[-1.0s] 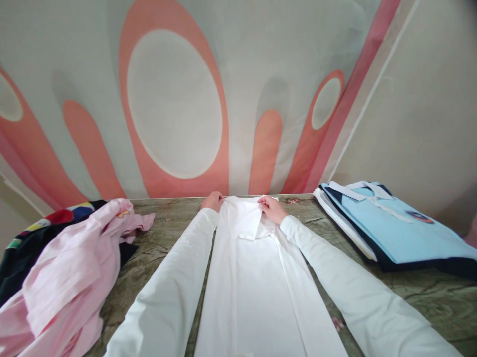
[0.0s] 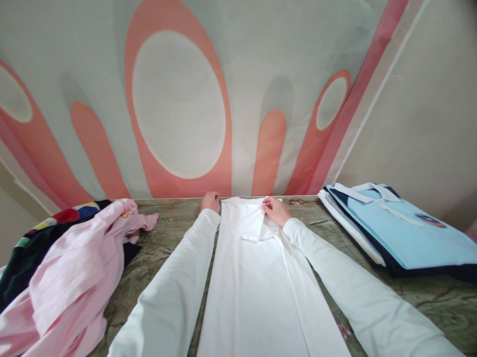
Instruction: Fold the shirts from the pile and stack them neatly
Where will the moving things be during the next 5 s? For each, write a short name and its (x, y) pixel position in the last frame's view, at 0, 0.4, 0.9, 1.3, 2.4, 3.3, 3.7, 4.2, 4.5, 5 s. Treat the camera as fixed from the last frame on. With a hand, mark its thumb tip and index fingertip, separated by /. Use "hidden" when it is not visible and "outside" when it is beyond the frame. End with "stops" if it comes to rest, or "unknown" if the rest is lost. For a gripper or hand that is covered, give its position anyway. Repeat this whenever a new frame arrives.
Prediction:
left hand: (218, 199)/(221, 196) (221, 203)/(225, 200) (226, 201)/(223, 201) (227, 199)/(226, 199) (259, 224)/(261, 215) (256, 223)/(255, 211) (262, 237)/(260, 222) (256, 235)/(260, 227) (251, 217)/(255, 219) (255, 234)/(262, 225)
right hand: (264, 206)/(264, 204) (264, 207)/(263, 204) (264, 207)/(263, 204) (264, 207)/(263, 204) (268, 207)/(268, 199) (268, 237)/(264, 221) (275, 240)/(271, 234) (272, 247)/(269, 234) (272, 246)/(269, 235) (267, 228)/(268, 229)

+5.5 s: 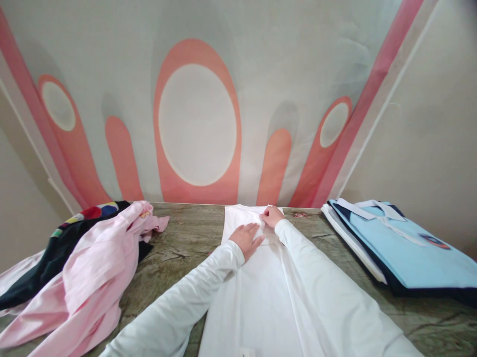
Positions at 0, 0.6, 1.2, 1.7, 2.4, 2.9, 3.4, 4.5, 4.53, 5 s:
white T-shirt with pink print: (259, 276) (260, 280) (258, 279) (259, 280) (259, 283) (264, 285) (266, 282) (281, 284) stops
left hand: (264, 239)/(263, 229) (265, 244)/(264, 231) (231, 223)/(232, 214) (233, 218)/(232, 209) (231, 219)/(231, 210) (248, 234)/(247, 223) (248, 230)/(246, 219) (239, 230)/(237, 221) stops
right hand: (261, 215)/(265, 218) (263, 215)/(264, 214) (264, 214)/(263, 213) (257, 220)/(256, 216) (267, 215)/(270, 207) (278, 271)/(276, 247) (298, 341)/(279, 296) (283, 346)/(268, 312) (284, 345)/(268, 312) (292, 343)/(273, 326)

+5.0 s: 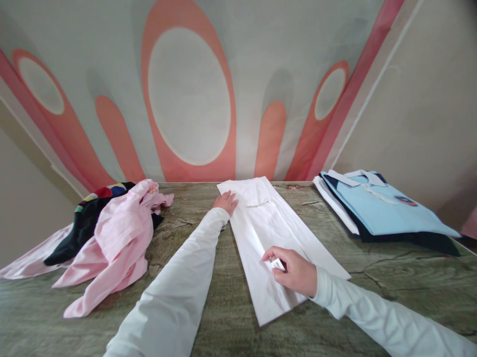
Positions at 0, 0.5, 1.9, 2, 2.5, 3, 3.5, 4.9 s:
right hand: (278, 274)/(264, 265) (279, 277)/(270, 276) (262, 314)/(249, 271) (261, 315)/(249, 271) (262, 316)/(250, 271) (260, 312)/(244, 299) (277, 235)/(274, 217) (275, 235)/(270, 217)

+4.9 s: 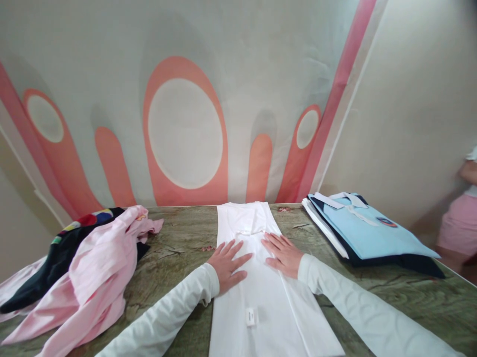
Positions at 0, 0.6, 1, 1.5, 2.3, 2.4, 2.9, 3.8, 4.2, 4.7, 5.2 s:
white T-shirt with pink print: (259, 268) (257, 282) (257, 282) (257, 282) (257, 282) (257, 282) (257, 282) (255, 282) (259, 251) stops
left hand: (248, 275)/(253, 255) (224, 317)/(232, 286) (198, 325)/(218, 320) (210, 265)/(217, 257) (208, 281)/(220, 275) (205, 290)/(219, 284) (216, 340)/(231, 335) (217, 318)/(236, 312) (235, 233)/(237, 229) (232, 238)/(234, 225) (228, 234)/(217, 219)
right hand: (268, 261)/(262, 241) (291, 291)/(281, 267) (318, 291)/(299, 286) (271, 288)/(261, 287) (257, 254)/(249, 254) (272, 261)/(262, 261) (312, 325)/(291, 323) (305, 294)/(295, 299) (282, 237)/(278, 235) (283, 239)/(278, 232) (284, 235)/(281, 223)

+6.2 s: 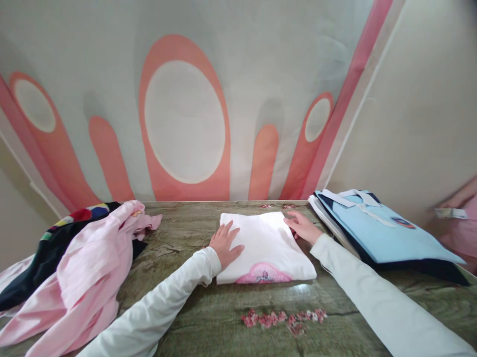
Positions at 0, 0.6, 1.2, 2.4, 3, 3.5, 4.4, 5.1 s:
white T-shirt with pink print: (262, 247) (261, 247) (260, 244) (253, 226) (262, 217) (262, 281) (257, 271) (257, 268)
left hand: (239, 248)/(238, 230) (227, 225)/(231, 221) (228, 224)/(231, 217) (226, 208)/(225, 198) (222, 204)/(232, 187) (214, 355)/(242, 330) (254, 242)/(251, 225) (242, 234)/(247, 229)
right hand: (285, 221)/(285, 214) (282, 218)/(280, 209) (282, 216)/(282, 210) (272, 208)/(275, 200) (309, 206)/(301, 199) outside unknown

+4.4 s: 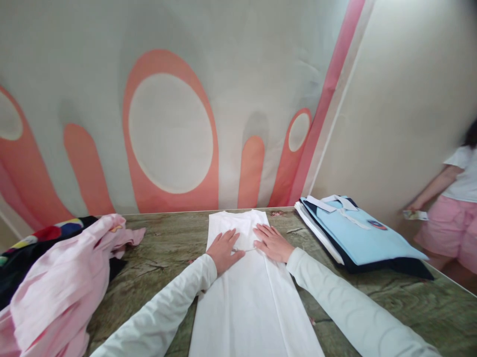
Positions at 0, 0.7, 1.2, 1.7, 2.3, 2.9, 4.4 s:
white T-shirt with pink print: (247, 283) (247, 279) (247, 280) (248, 277) (261, 272) (257, 271) (261, 278)
left hand: (244, 252)/(241, 234) (231, 244)/(237, 238) (235, 240)/(236, 239) (210, 217)/(215, 214) (208, 223)/(203, 222) (205, 224)/(203, 224) (204, 220)/(199, 221)

